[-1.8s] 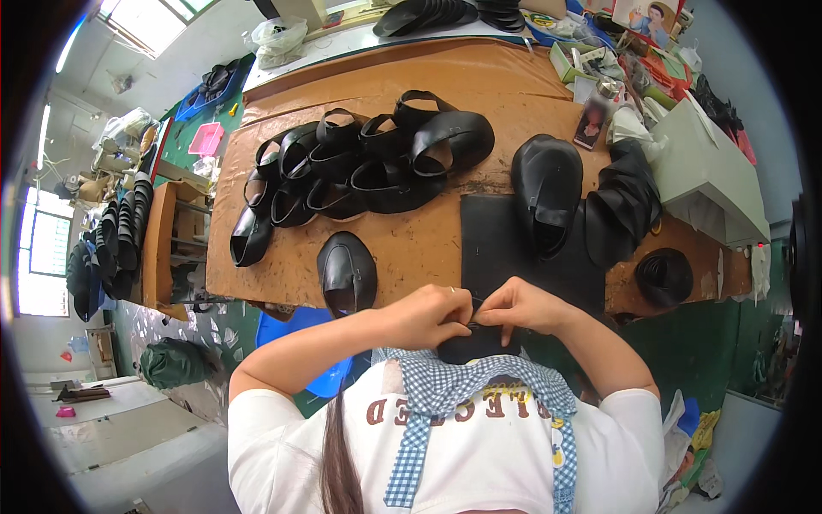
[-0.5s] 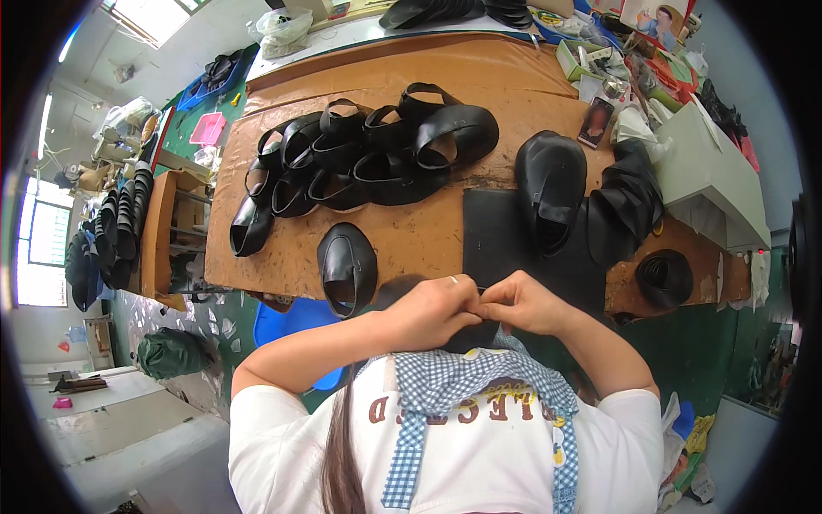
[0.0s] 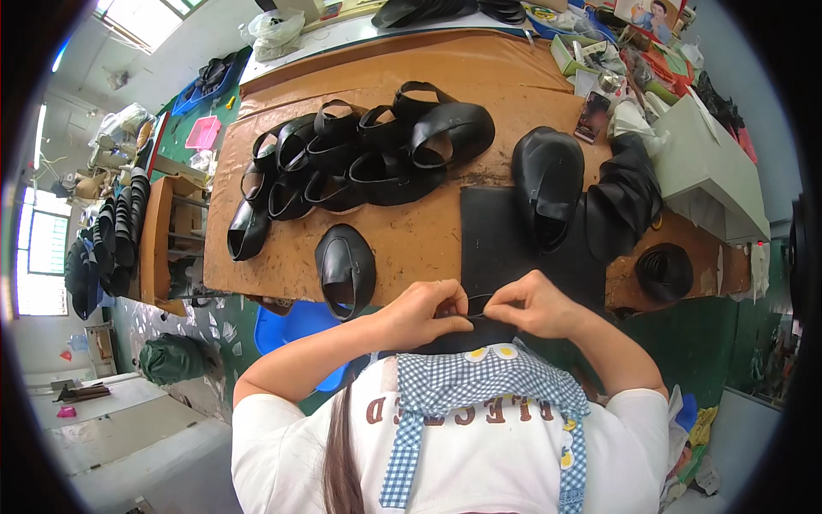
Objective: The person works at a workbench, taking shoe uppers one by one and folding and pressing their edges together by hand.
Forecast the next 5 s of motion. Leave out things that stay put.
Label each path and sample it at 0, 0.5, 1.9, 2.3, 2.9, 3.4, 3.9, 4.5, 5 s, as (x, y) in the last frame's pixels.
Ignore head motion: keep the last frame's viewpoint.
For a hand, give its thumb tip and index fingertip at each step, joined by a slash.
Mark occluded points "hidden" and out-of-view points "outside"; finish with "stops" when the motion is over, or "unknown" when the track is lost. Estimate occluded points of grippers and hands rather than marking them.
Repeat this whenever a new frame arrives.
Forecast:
black leather shoe upper: (462, 333) (463, 332) (461, 335) (469, 326) (569, 237) (556, 190) (556, 179) hidden hidden
stack of black shoe uppers: (547, 184) (547, 184) (547, 184) (547, 184) (547, 184) (547, 184) (553, 166) (413, 34) (381, 58)
left hand: (470, 330)/(460, 314) (468, 328)/(461, 312) (477, 330)/(473, 316) (505, 331)/(503, 316) (551, 334)/(585, 305) (436, 298)/(439, 273) (416, 298)/(413, 275) (375, 247)/(372, 231) (360, 209)/(358, 192)
right hand: (490, 316)/(484, 314) (488, 311)/(484, 316) (484, 317)/(479, 325) (508, 314)/(500, 318) (553, 279)/(548, 276) (538, 234)/(552, 216) (514, 207)/(531, 197) (439, 73)/(437, 59) (432, 88)/(429, 68)

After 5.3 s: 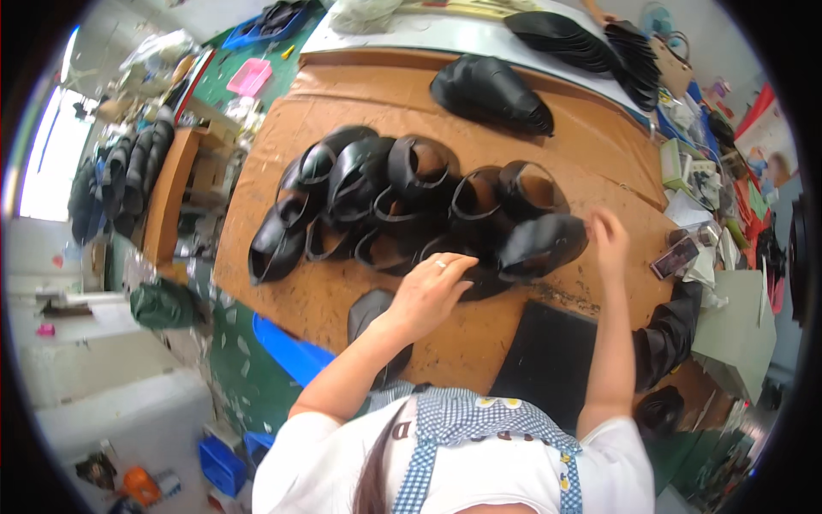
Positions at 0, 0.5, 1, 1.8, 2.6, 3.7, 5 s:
black leather shoe upper: (374, 328) (377, 317) (499, 409) (491, 451) (497, 467) (485, 465) (485, 465)
left hand: (467, 288)/(474, 265) (400, 362)/(373, 361) (452, 442)/(468, 431) (486, 468)/(490, 458) (471, 476)/(489, 477) (476, 468)/(472, 462) (480, 469)/(478, 460)
right hand: (596, 221)/(592, 211) (486, 389)/(480, 383) (463, 457)/(452, 434) (493, 477)/(503, 471) (498, 464)/(495, 459) (481, 461)/(479, 458) (495, 468)/(488, 462)

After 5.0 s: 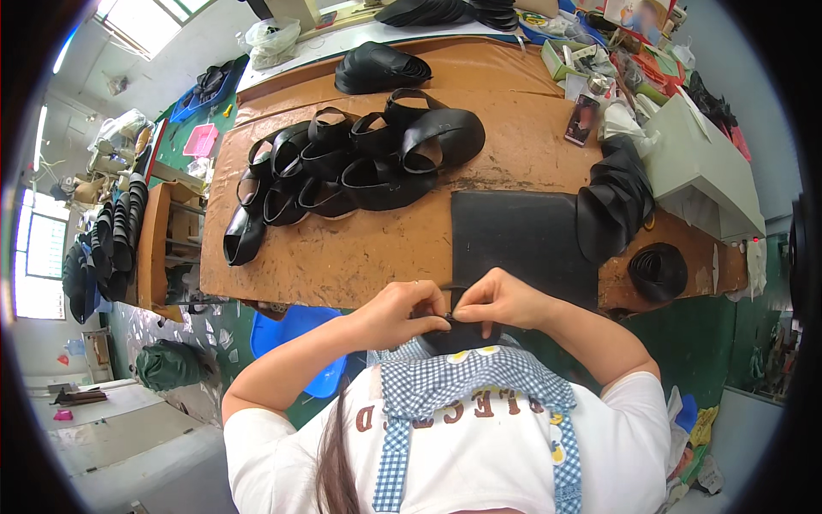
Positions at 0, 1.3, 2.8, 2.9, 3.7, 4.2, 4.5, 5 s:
black leather shoe upper: (456, 334) (454, 329) (453, 324) (452, 325) (450, 324) (516, 219) stops
left hand: (444, 329)/(435, 315) (450, 316)/(442, 305) (453, 315)/(445, 304) (450, 317)/(443, 306) (455, 318)/(458, 293) (435, 293)/(432, 266) unknown
right hand: (458, 318)/(453, 322) (468, 302)/(465, 305) (461, 306)/(457, 314) (462, 306)/(459, 313) (460, 294)/(456, 304) (519, 243)/(524, 241) (527, 345)/(525, 345) (521, 385)/(520, 382)

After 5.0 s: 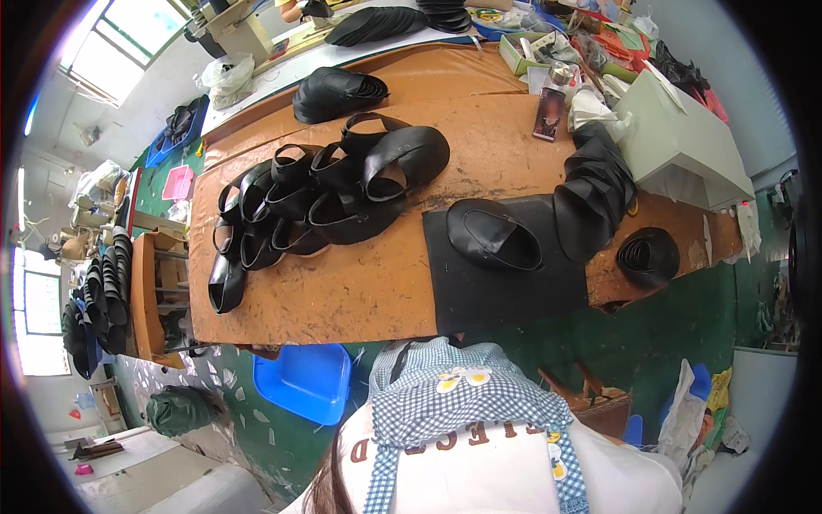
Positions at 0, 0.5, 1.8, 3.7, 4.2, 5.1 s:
black leather shoe upper: (227, 240) (227, 240) (227, 240) (238, 229) (229, 273) (387, 319)
black leather shoe upper: (231, 202) (231, 202) (231, 202) (231, 202) (214, 225) hidden

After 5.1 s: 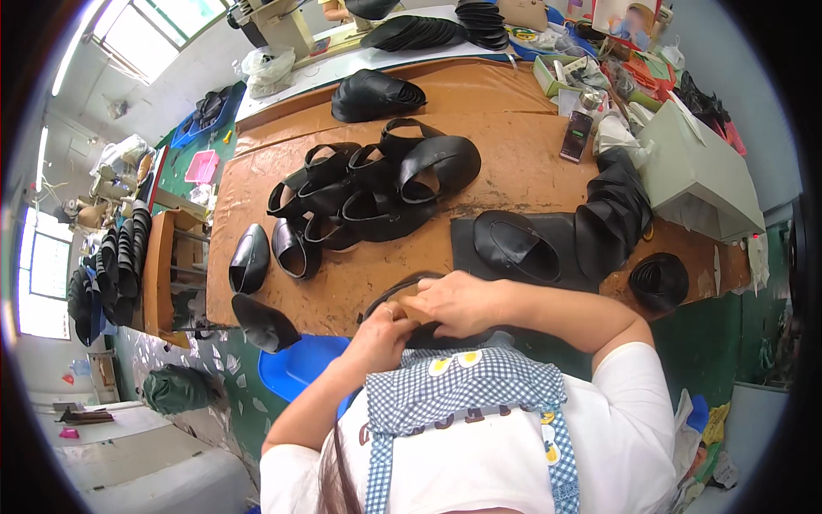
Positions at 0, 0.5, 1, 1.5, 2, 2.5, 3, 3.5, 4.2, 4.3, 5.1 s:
black leather shoe upper: (414, 312) (409, 303) (424, 319) (457, 339) (450, 335) (445, 330) (440, 331) (453, 329) (477, 338) (480, 339) (474, 341)
left hand: (405, 339)/(416, 328) (425, 324)/(417, 312) (436, 329)/(438, 319) (441, 344)/(448, 339) (444, 337)/(437, 327) (427, 334)/(419, 326) (426, 329)/(417, 319) (440, 333)/(430, 324) (461, 335)/(456, 322) (467, 336)/(460, 325) (466, 340)/(457, 330)
right hand: (444, 335)/(418, 313) (441, 320)/(434, 307) (449, 335)/(453, 323) (471, 340)/(467, 334) (449, 330)/(450, 327) (428, 325)/(430, 322) (442, 313)/(443, 319) (452, 317)/(450, 322) (480, 324)/(474, 327) (484, 320)/(479, 326) (490, 326)/(484, 321)

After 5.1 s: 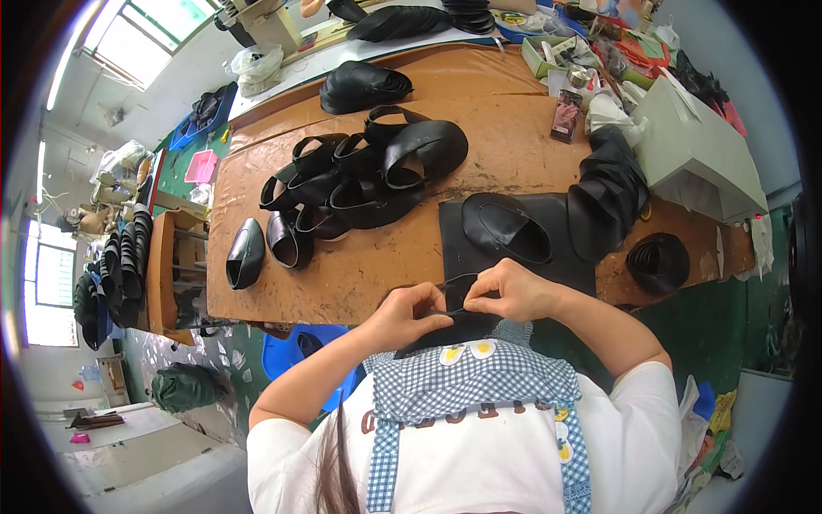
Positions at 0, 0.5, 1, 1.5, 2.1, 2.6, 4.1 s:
black leather shoe upper: (452, 324) (443, 329) (447, 328) (445, 324) (420, 292) (530, 230) (516, 180)
black leather shoe upper: (245, 253) (245, 253) (245, 253) (245, 253) (245, 253) (248, 247) (442, 293)
left hand: (449, 324)/(440, 314) (442, 322)/(435, 310) (447, 326)/(439, 311) (449, 315)/(445, 307) (466, 308)/(469, 283) (254, 256)/(242, 262) (442, 312)/(447, 295)
right hand: (473, 309)/(467, 305) (466, 306)/(464, 304) (457, 309)/(455, 314) (460, 303)/(459, 310) (479, 280)/(477, 284) (543, 276)/(546, 263) (454, 316)/(433, 267)

